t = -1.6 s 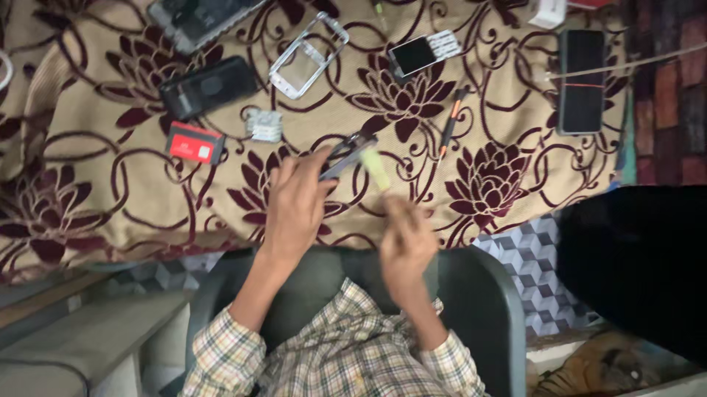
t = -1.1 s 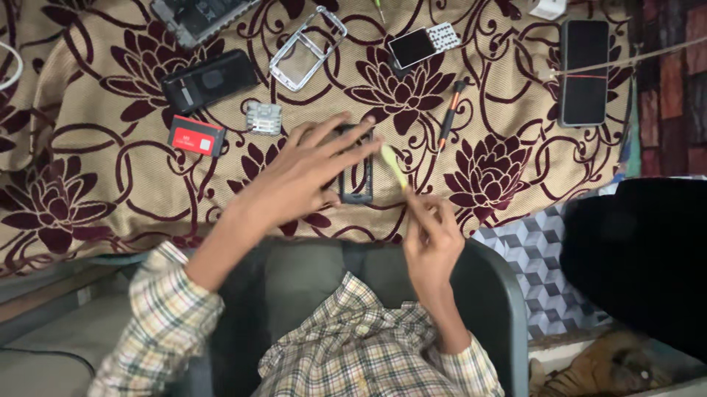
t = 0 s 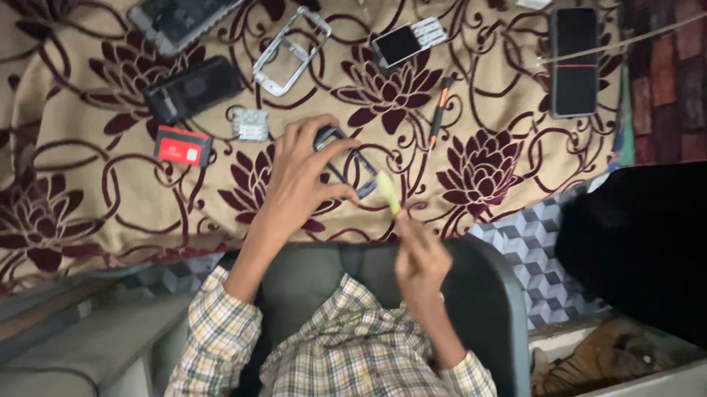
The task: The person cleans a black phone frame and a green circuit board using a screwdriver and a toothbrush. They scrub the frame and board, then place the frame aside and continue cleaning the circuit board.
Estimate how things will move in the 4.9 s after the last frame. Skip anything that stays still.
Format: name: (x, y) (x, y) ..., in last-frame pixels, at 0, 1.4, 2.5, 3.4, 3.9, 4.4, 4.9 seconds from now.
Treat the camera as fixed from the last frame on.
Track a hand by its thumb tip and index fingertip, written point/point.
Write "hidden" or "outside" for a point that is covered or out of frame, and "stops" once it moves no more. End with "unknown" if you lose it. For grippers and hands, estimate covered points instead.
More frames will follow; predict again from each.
yellow-green toothbrush: (399, 217) (381, 191) (369, 186) (403, 143) (372, 203) (388, 172) (391, 201)
left hand: (355, 201)/(354, 143) (370, 206)/(339, 120) (340, 184)/(319, 143) (350, 190)/(315, 140) (347, 190)/(315, 140) (332, 190)/(327, 152) (344, 194)/(334, 165)
right hand: (403, 240)/(394, 217) (393, 218)/(384, 192) (385, 214)/(372, 186) (425, 151)/(402, 135) (395, 209)/(384, 200) (418, 167)/(398, 167) (408, 222)/(403, 206)

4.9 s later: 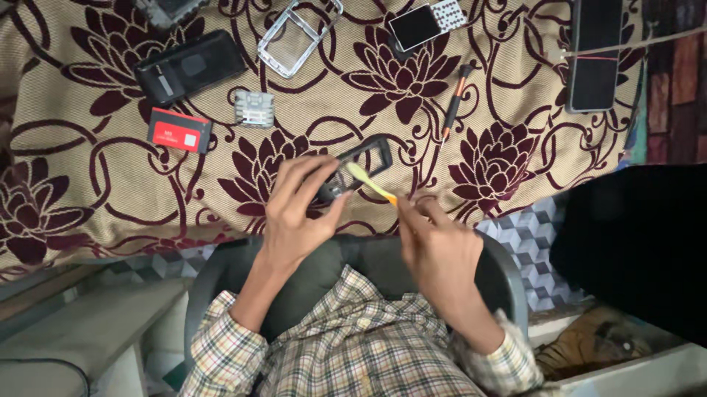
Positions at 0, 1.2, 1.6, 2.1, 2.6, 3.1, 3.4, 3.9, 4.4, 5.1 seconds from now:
black phone frame: (355, 168) (353, 170) (355, 165) (335, 156) (336, 157) (336, 157) (338, 150) (346, 150) stops
yellow-green toothbrush: (393, 198) (409, 199) (385, 202) (393, 178) (360, 212) (380, 191) (385, 170) (385, 177) (433, 136) (388, 153)
left hand: (344, 191)/(335, 161) (348, 195)/(332, 168) (351, 194)/(330, 166) (338, 184)/(315, 140) (332, 187)/(317, 140) (331, 194)/(318, 143) (326, 191)/(320, 141) (335, 188)/(324, 142) (337, 193)/(324, 148) (336, 191)/(322, 147)
right hand: (411, 220)/(406, 204) (417, 225)/(419, 204) (392, 220)/(392, 202) (395, 198)/(395, 179) (377, 219)/(369, 199) (403, 215)/(388, 196) (407, 190)/(386, 172) (422, 177)/(401, 161) (442, 158)/(426, 141) (412, 162)/(397, 146)

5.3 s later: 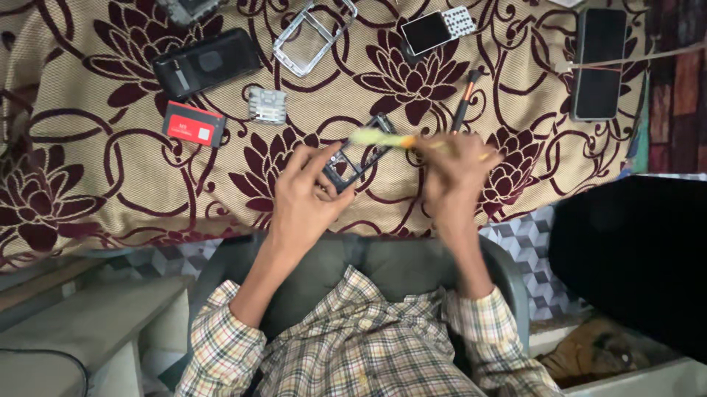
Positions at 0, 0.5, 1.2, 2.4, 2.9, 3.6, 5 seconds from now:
black phone frame: (360, 151) (358, 156) (356, 152) (367, 150) (363, 154) (348, 127) (367, 151)
yellow-green toothbrush: (410, 141) (435, 160) (412, 160) (405, 169) (444, 145) (461, 159) (388, 178)
left hand: (350, 187)/(339, 143) (348, 191)/(337, 148) (351, 188)/(337, 145) (359, 189)/(347, 143) (356, 193)/(343, 149) (321, 151)/(325, 124) (352, 183)/(333, 128)
right hand: (428, 153)/(412, 136) (443, 176)/(435, 158) (428, 182)/(417, 161) (439, 182)/(408, 162) (458, 167)/(442, 147) (462, 179)/(453, 166) (414, 195)/(398, 175)

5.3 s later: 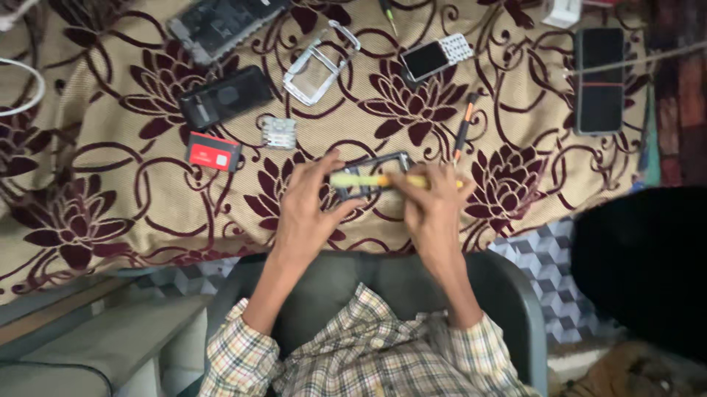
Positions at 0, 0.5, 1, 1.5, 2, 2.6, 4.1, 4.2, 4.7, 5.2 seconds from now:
black phone frame: (371, 176) (373, 174) (375, 173) (372, 172) (371, 172) (364, 169) (379, 162) (380, 165) (377, 168) (378, 172)
yellow-green toothbrush: (389, 180) (418, 181) (422, 202) (422, 166) (386, 178) (393, 200) (420, 197) (442, 189) (429, 201) (421, 203)
left hand: (359, 204)/(333, 153) (358, 205)/(335, 154) (361, 199)/(341, 159) (359, 201)/(338, 162) (358, 203)/(334, 153) (377, 221)/(337, 154) (383, 215)/(401, 159) stops
right hand: (410, 196)/(394, 177) (438, 204)/(420, 182) (457, 217)/(441, 192) (424, 190)/(411, 172) (413, 198)/(396, 175) (415, 222)/(400, 196) (452, 204)/(434, 191) (457, 199)/(441, 186) (448, 211)/(432, 191) (450, 222)/(432, 201)

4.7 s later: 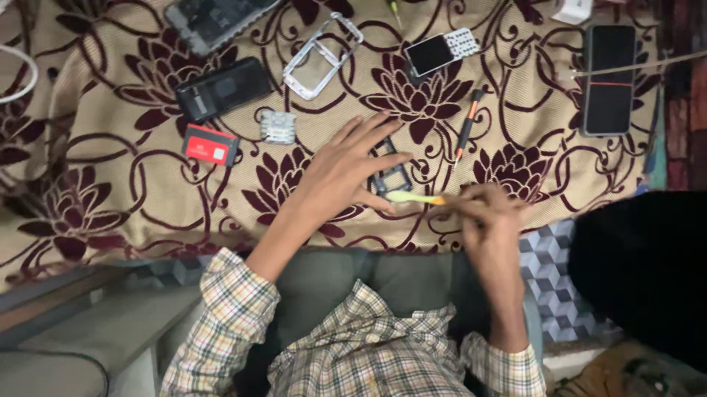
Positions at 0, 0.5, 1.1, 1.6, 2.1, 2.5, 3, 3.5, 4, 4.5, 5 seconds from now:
black phone frame: (388, 164) (389, 170) (397, 161) (404, 171) (425, 153) (425, 154) (431, 150) (430, 151) (511, 171) (499, 115) (521, 129)
yellow-green toothbrush: (440, 200) (432, 202) (437, 173) (439, 170) (476, 150) (474, 151) (461, 164) (469, 168) (527, 200) (509, 160) (532, 147)
green circuit board with screen: (441, 52) (441, 52) (441, 52) (441, 52) (441, 52) (441, 52) (441, 52) (441, 52) (441, 52) (441, 52) (424, 86)
left hand: (389, 215)/(410, 155) (392, 215)/(410, 158) (390, 201)/(376, 149) (409, 211)/(382, 158) (418, 184)/(398, 155) (418, 182)/(401, 152) (420, 179)/(401, 150) (423, 176)/(405, 148) (488, 221)/(474, 179) (433, 68)/(427, 5) (408, 115)/(393, 68)
right hand: (460, 210)/(443, 190) (461, 222)/(443, 200) (445, 193)/(443, 176) (459, 186)/(450, 167) (490, 175)/(481, 156) (491, 175)/(483, 153) (476, 175)/(471, 154) (481, 187)/(483, 165) (497, 195)/(491, 189) (500, 163)/(523, 140) (505, 151)/(547, 139)

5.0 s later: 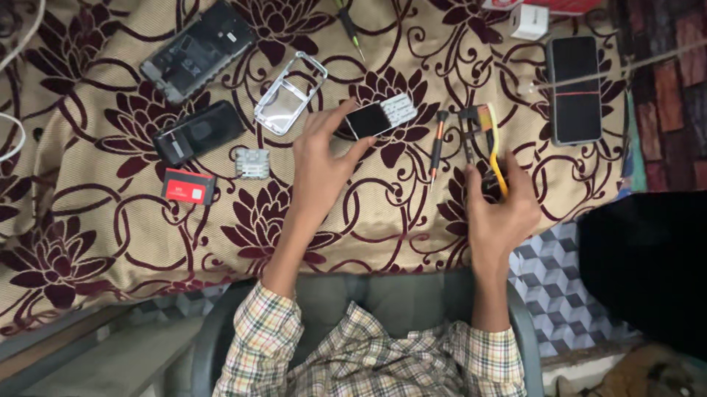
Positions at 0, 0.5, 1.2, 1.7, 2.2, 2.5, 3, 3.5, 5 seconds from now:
yellow-green toothbrush: (495, 161) (489, 171) (420, 208) (404, 223) (386, 219) (378, 205) (392, 210) (385, 199) (410, 219)
green circuit board with screen: (380, 117) (384, 122) (344, 169) (355, 190) (357, 186) (363, 184) (364, 187) (365, 186) (370, 182)
left hand: (370, 145)/(350, 103) (385, 142)/(373, 91) (327, 178)/(351, 172) (341, 212)/(317, 169) (341, 221)/(324, 175) (345, 217)/(319, 170) (344, 217)/(295, 162) (351, 214)/(300, 162) (337, 191)/(347, 165)
right hand: (470, 167)/(508, 151) (469, 181)/(492, 168) (419, 218)/(423, 197) (411, 232)/(407, 215) (398, 234)/(397, 214) (395, 218)/(388, 202) (410, 220)/(393, 201) (406, 214)/(397, 197) (420, 228)/(420, 213)

